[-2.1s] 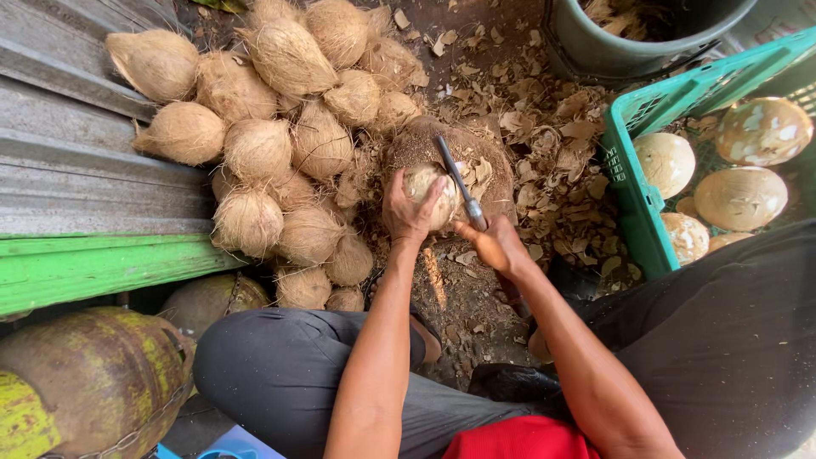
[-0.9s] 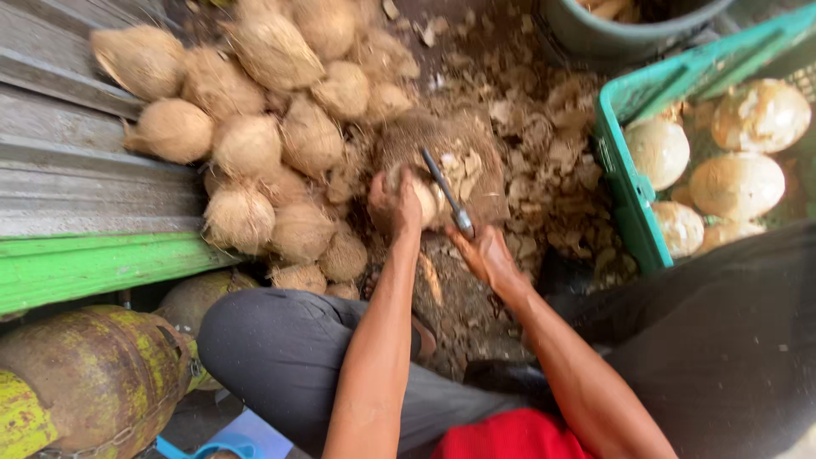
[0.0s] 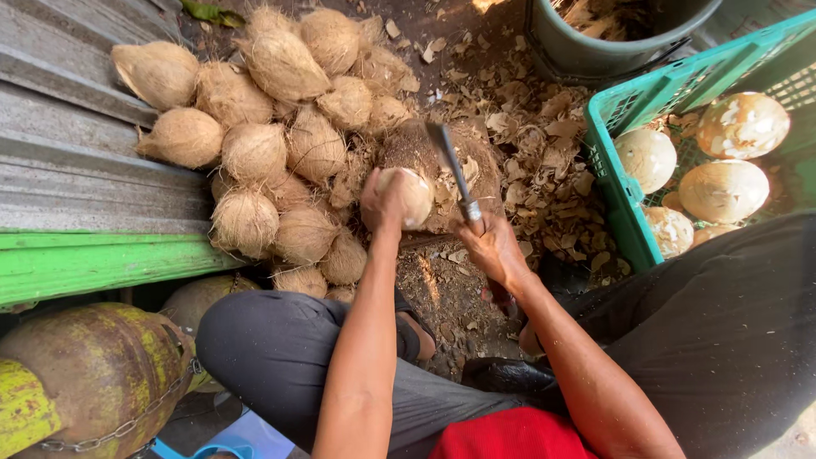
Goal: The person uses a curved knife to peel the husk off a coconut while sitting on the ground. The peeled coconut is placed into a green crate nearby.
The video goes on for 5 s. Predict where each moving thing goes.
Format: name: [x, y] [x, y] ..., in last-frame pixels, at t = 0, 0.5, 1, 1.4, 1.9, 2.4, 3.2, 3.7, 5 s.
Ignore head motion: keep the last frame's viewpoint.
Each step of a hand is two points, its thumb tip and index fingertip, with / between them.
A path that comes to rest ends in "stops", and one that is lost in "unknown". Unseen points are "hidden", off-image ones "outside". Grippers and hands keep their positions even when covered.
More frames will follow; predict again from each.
knife with wooden handle: [467, 201] [449, 225] [455, 221] [464, 208] [465, 207] [459, 217] [456, 216] [456, 214] [446, 222]
left hand: [399, 173]/[378, 171] [386, 169]/[374, 189] [408, 171]/[378, 182] [409, 178]/[381, 192] [410, 176]/[382, 188] [399, 180]/[371, 179] stops
right hand: [454, 224]/[472, 240] [445, 239]/[457, 250] [454, 239]/[460, 246] [454, 239]/[462, 248] [461, 228]/[473, 251] [458, 242]/[469, 249] [446, 244]/[451, 254] [446, 239]/[456, 249] [440, 245]/[453, 254]

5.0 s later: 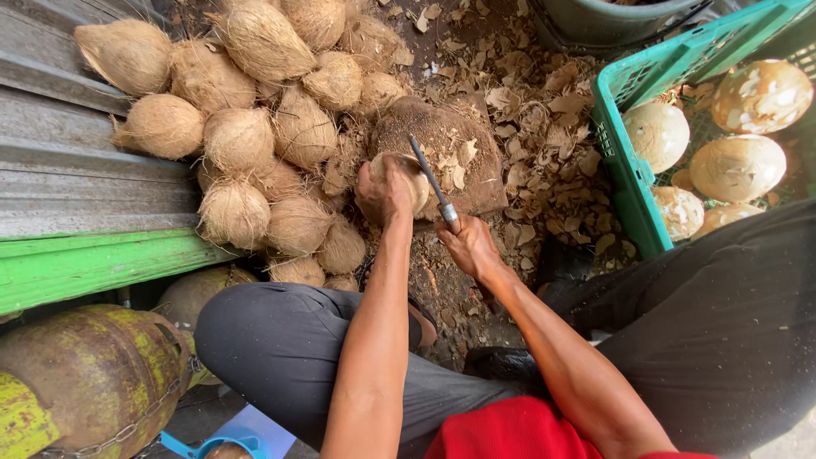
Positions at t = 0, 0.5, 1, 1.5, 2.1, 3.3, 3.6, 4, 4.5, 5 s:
knife with wooden handle: [445, 205] [445, 210] [459, 206] [469, 189] [455, 197] [464, 190] [454, 194] [467, 181] [464, 191] [468, 191]
left hand: [390, 155]/[371, 165] [389, 160]/[374, 164] [386, 164]/[371, 157] [412, 170]/[374, 155] [370, 148]/[389, 169] [400, 155]/[397, 161] [401, 157]/[395, 157] [402, 162]/[394, 157] [400, 167]/[393, 163] [389, 159]/[384, 166]
right hand: [439, 229]/[453, 238] [442, 232]/[453, 246] [447, 232]/[466, 241] [463, 217]/[472, 218] [453, 216]/[461, 220] [451, 215]/[464, 226] [444, 220]/[457, 236] [453, 206]/[467, 226] [454, 217]/[461, 231] [454, 215]/[471, 236]

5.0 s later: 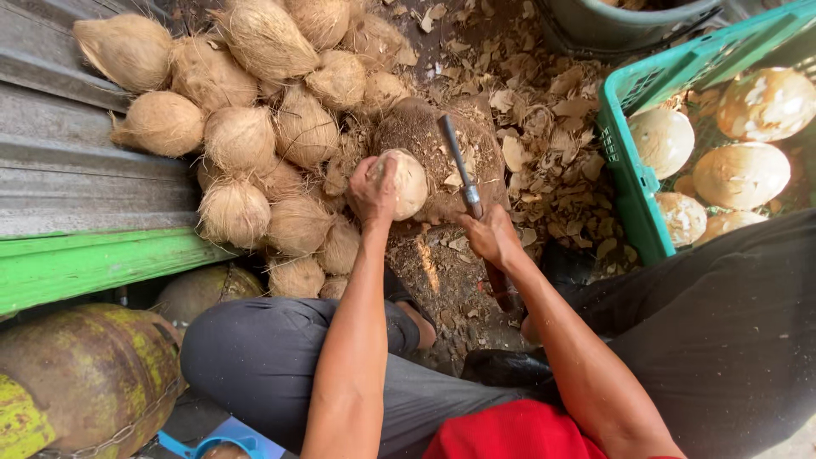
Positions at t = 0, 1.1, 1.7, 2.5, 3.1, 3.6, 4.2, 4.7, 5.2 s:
knife with wooden handle: [469, 191] [462, 195] [467, 200] [442, 215] [452, 208] [447, 212] [474, 182] [450, 209] [465, 210]
left hand: [391, 158]/[386, 165] [382, 158]/[389, 174] [377, 156]/[386, 173] [377, 156]/[380, 170] [383, 150]/[387, 160] [387, 151]/[388, 162] [407, 171]/[388, 159] [378, 159]/[382, 172] [391, 165]/[392, 174]
right hand: [455, 216]/[472, 237] [456, 222]/[464, 235] [460, 227]/[475, 242] [452, 236]/[453, 244] [441, 230]/[456, 243] [443, 229]/[450, 244] [457, 208]/[471, 214] [446, 229]/[456, 240] [456, 224]/[467, 234]

